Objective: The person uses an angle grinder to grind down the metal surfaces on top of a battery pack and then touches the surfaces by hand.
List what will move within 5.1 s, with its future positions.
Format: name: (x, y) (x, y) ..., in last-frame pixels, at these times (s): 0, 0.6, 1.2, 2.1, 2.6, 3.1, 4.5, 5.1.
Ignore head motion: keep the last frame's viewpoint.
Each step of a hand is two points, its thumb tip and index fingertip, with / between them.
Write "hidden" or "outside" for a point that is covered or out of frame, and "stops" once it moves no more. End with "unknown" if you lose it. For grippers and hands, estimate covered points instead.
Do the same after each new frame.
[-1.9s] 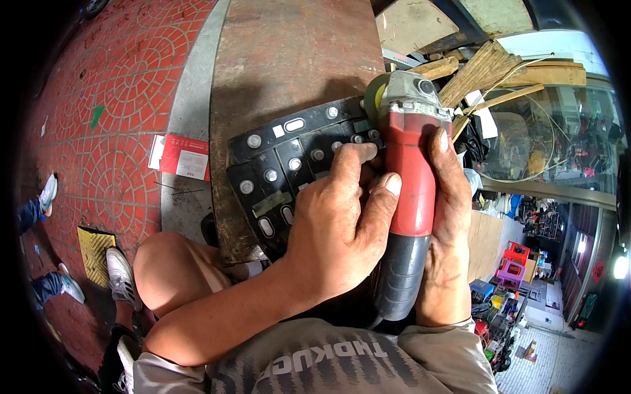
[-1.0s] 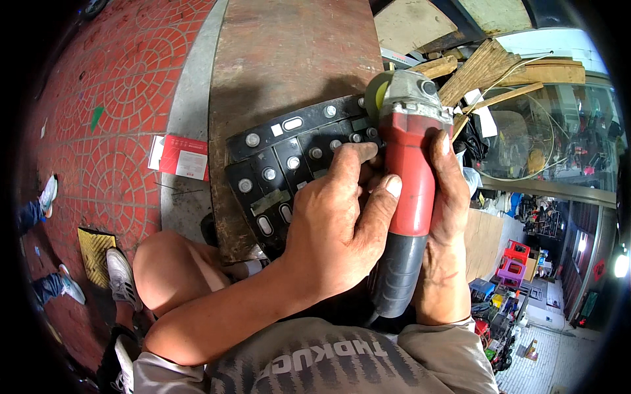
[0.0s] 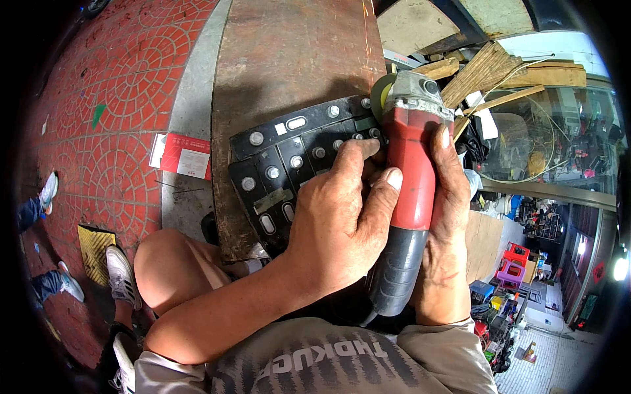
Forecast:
right hand: (438, 128)/(410, 110) (455, 135)/(408, 123) (450, 129)/(409, 116) (437, 135)/(413, 112) (447, 127)/(410, 112) (433, 131)/(410, 105) stops

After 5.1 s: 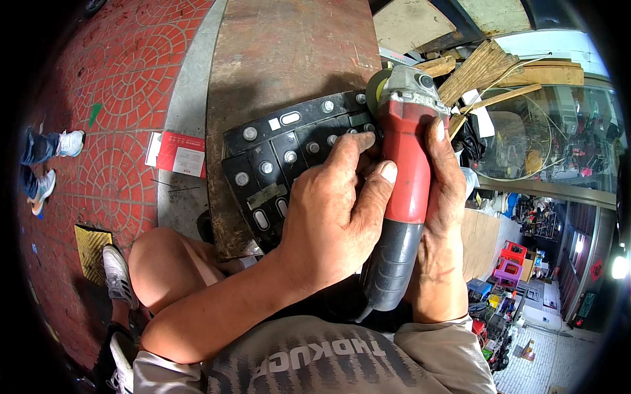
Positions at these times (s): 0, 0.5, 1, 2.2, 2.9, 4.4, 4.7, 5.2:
left hand: (390, 169)/(377, 143) (389, 167)/(378, 142) (389, 169)/(378, 143) (389, 172)/(376, 145) (393, 181)/(380, 152) (387, 183)/(376, 155) (383, 183)/(382, 155) (381, 184)/(380, 156)
right hand: (430, 123)/(404, 102) (427, 121)/(404, 99) (443, 120)/(403, 107) (429, 122)/(405, 97) (432, 135)/(412, 105) (427, 134)/(412, 97) (433, 138)/(413, 103) (429, 140)/(414, 104)

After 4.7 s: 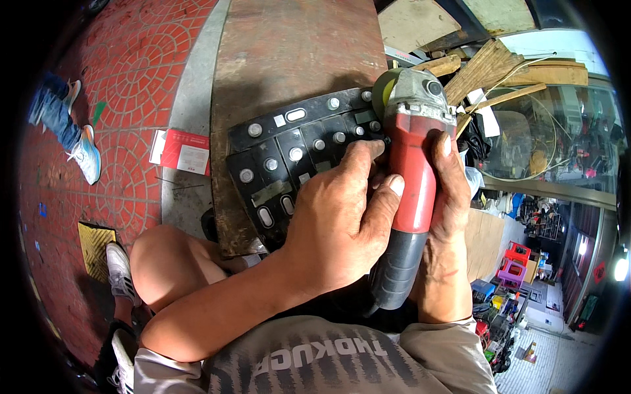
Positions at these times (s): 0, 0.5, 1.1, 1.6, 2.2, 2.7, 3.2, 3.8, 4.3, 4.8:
right hand: (439, 136)/(419, 101) (435, 138)/(419, 102) (454, 135)/(415, 117) (436, 137)/(415, 104) (438, 136)/(418, 102) (436, 136)/(417, 101) (442, 134)/(423, 102) (438, 133)/(416, 103) stops

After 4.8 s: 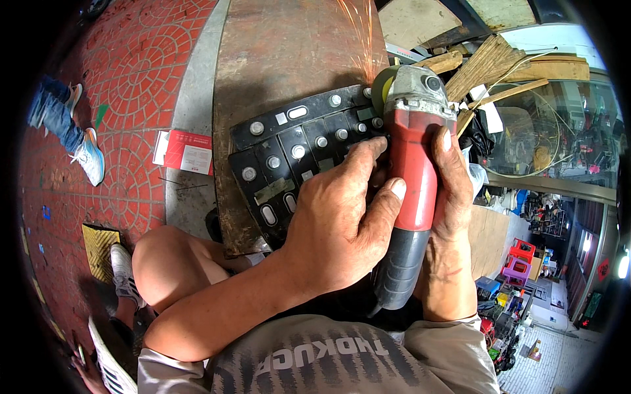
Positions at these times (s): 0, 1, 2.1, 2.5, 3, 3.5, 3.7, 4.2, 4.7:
left hand: (390, 184)/(388, 143) (400, 178)/(389, 138) (399, 176)/(388, 137) (399, 175)/(387, 138) (401, 178)/(388, 139) (401, 174)/(388, 137) (400, 174)/(387, 136) (400, 176)/(387, 138) (399, 182)/(389, 141)
right hand: (439, 131)/(419, 98) (454, 123)/(417, 108) (452, 118)/(418, 102) (450, 117)/(416, 102) (454, 122)/(416, 109) (453, 116)/(416, 102) (451, 116)/(412, 103) (450, 115)/(412, 101) (457, 125)/(419, 110)

